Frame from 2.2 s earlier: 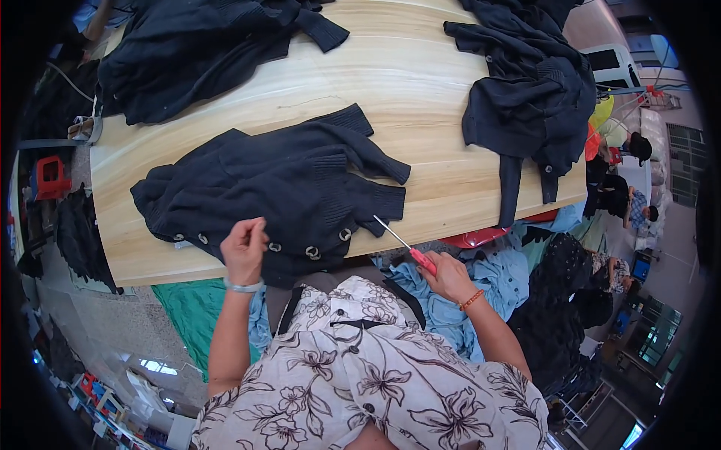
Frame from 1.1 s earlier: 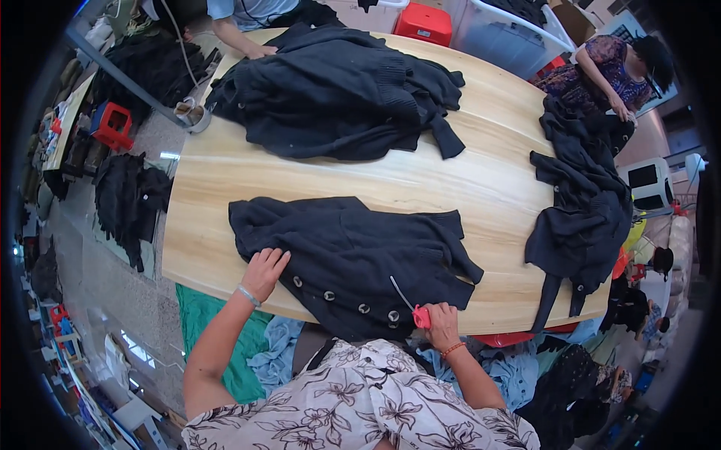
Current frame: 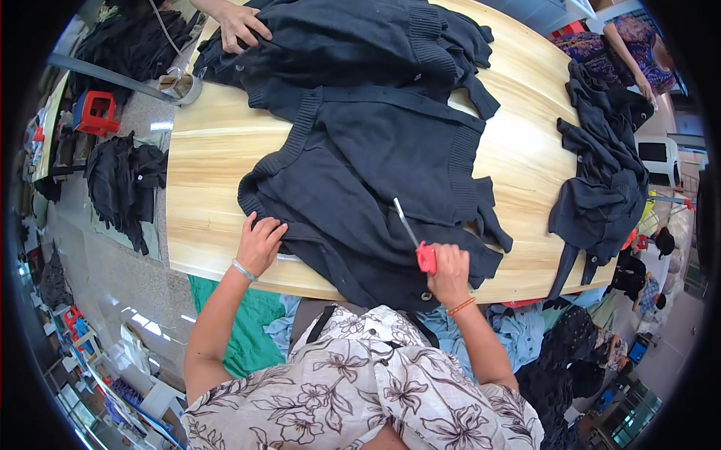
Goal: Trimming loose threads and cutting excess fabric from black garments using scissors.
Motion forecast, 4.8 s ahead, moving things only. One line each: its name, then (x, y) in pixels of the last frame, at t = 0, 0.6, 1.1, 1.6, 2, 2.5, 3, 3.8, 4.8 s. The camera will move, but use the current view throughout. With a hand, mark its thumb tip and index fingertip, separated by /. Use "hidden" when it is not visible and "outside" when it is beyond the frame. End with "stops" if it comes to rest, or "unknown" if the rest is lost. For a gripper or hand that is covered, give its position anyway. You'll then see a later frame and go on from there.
red-handled thread trimming tool: (420, 247) (313, 237) (451, 267) (450, 202) (448, 211) (490, 212) (486, 249) (486, 250) (386, 240)
black buttoned cardigan: (372, 186) (391, 185) (382, 186) (380, 177) (379, 180) (381, 180) stops
left hand: (279, 244)/(284, 227) (297, 249)/(296, 240) (256, 224)/(255, 218) (252, 184)/(250, 176) (231, 193)/(234, 187) (334, 194)/(335, 174) (448, 241)/(457, 214) (417, 223)/(418, 194) (307, 182)/(289, 157)
right hand: (431, 266)/(432, 249) (328, 267)/(337, 244) (447, 294)/(457, 269) (451, 228)/(463, 209) (456, 235)/(457, 216) (493, 230)/(498, 224) (488, 267)/(497, 261) (484, 264)/(488, 254) (393, 257)/(393, 242)

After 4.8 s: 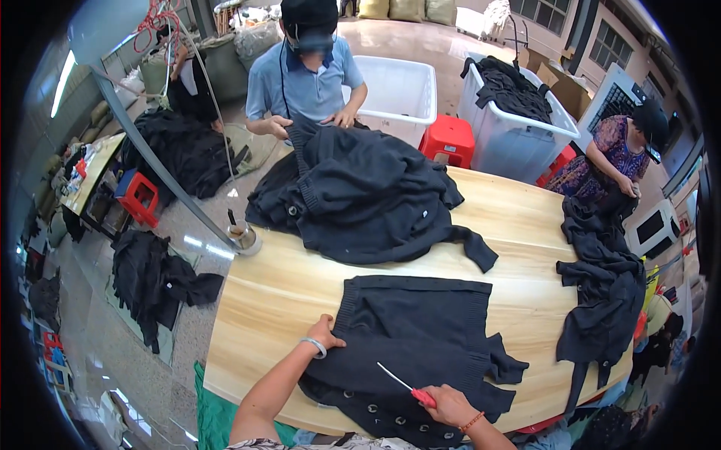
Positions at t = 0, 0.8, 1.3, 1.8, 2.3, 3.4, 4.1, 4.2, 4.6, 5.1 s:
red-handled thread trimming tool: (415, 391) (404, 400) (386, 413) (426, 352) (459, 286) (449, 394) (464, 386) (456, 398) (387, 396) (402, 395)
black buttoned cardigan: (411, 343) (413, 346) (439, 352) (450, 327) (407, 234) (393, 265) stops
black buttoned cardigan: (377, 416) (377, 416) (377, 416) (377, 416) (377, 416) (397, 385) (417, 364) stops
left hand: (344, 343)/(328, 320) (351, 339)/(340, 322) (392, 378)/(409, 364) (357, 334)/(367, 321) (320, 228)/(316, 215) (330, 364)/(331, 347) (378, 387)/(376, 369) (377, 383)/(372, 365) (355, 378)/(358, 368) (365, 377)/(365, 368)
right hand: (421, 404)/(421, 392) (412, 412)/(411, 400) (379, 420)/(376, 400) (485, 348)/(488, 330) (466, 297)/(467, 282) (441, 415)/(454, 398) (477, 400)/(478, 388) (463, 408)/(464, 395) (405, 409)/(409, 400) (415, 410)/(420, 403)

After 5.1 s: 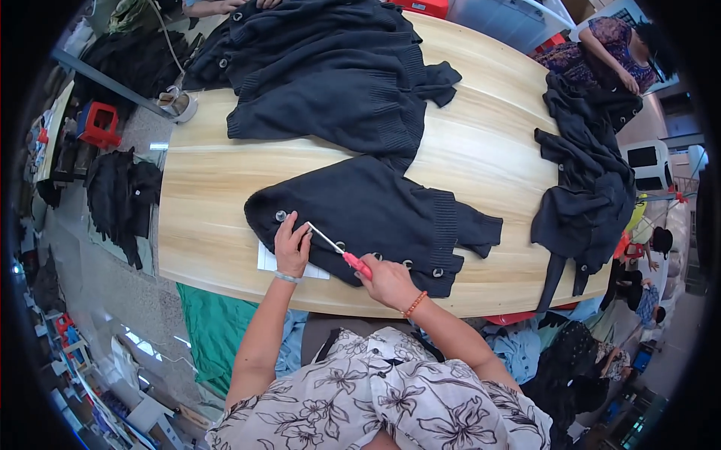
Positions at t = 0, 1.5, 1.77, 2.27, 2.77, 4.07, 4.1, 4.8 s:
red-handled thread trimming tool: (347, 256) (441, 301) (433, 302) (456, 309) (444, 251) (458, 166) (458, 167) (466, 205)
left hand: (310, 237)/(307, 224) (402, 270)/(409, 259) (401, 271)/(406, 264) (427, 273)/(431, 270) (304, 247)/(311, 222) (302, 232)/(294, 226) (299, 231)/(293, 225) (279, 228)/(276, 215)
right hand: (362, 276)/(369, 268) (447, 316)/(449, 310) (440, 319)/(444, 312) (460, 326)/(464, 323) (433, 279)/(449, 264) (451, 187)/(462, 189) (451, 189)/(461, 189) (472, 228)/(480, 225)

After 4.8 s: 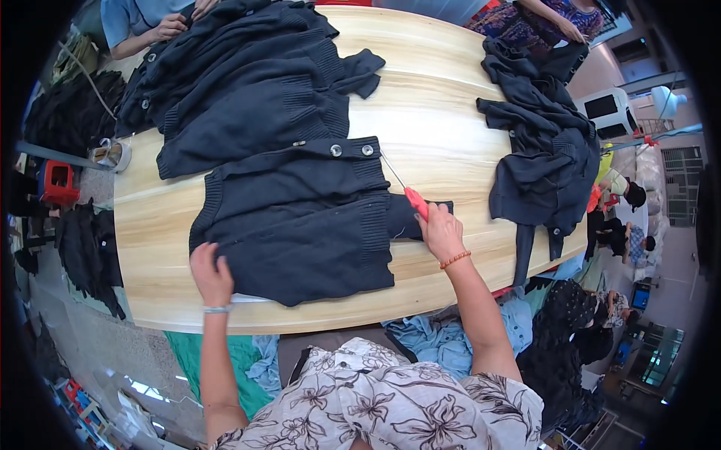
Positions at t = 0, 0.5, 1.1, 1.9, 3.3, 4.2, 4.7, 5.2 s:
red-handled thread trimming tool: (410, 193) (427, 241) (328, 259) (340, 268) (309, 311) (371, 274) (405, 252) (442, 357)
black buttoned cardigan: (299, 227) (292, 224) (292, 224) (292, 224) (304, 218) (270, 119) (279, 116) (279, 116)
left hand: (224, 259)/(218, 246) (379, 250)/(385, 222) (380, 246)/(386, 222) (251, 261)/(233, 243) (227, 209)/(224, 199) (110, 147)/(113, 104) (167, 196)/(161, 179) (225, 225)/(219, 202)
right hand: (421, 217)/(429, 212) (436, 262)/(443, 248) (363, 271)/(367, 254) (359, 280)/(357, 266) (324, 324)/(327, 314) (325, 134)/(328, 109) (384, 265)/(394, 269) (424, 345)/(425, 347)

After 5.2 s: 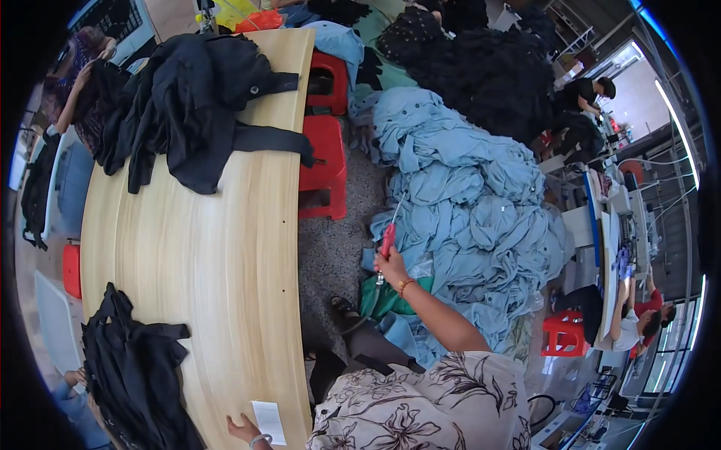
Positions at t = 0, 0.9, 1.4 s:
red-handled thread trimming tool: (390, 231) (311, 169) (308, 164)
left hand: (242, 417)/(226, 418) (285, 400)/(246, 390) (289, 401)/(253, 391)
right hand: (369, 255)/(373, 251) (308, 177)/(314, 177) (310, 162)/(313, 163)

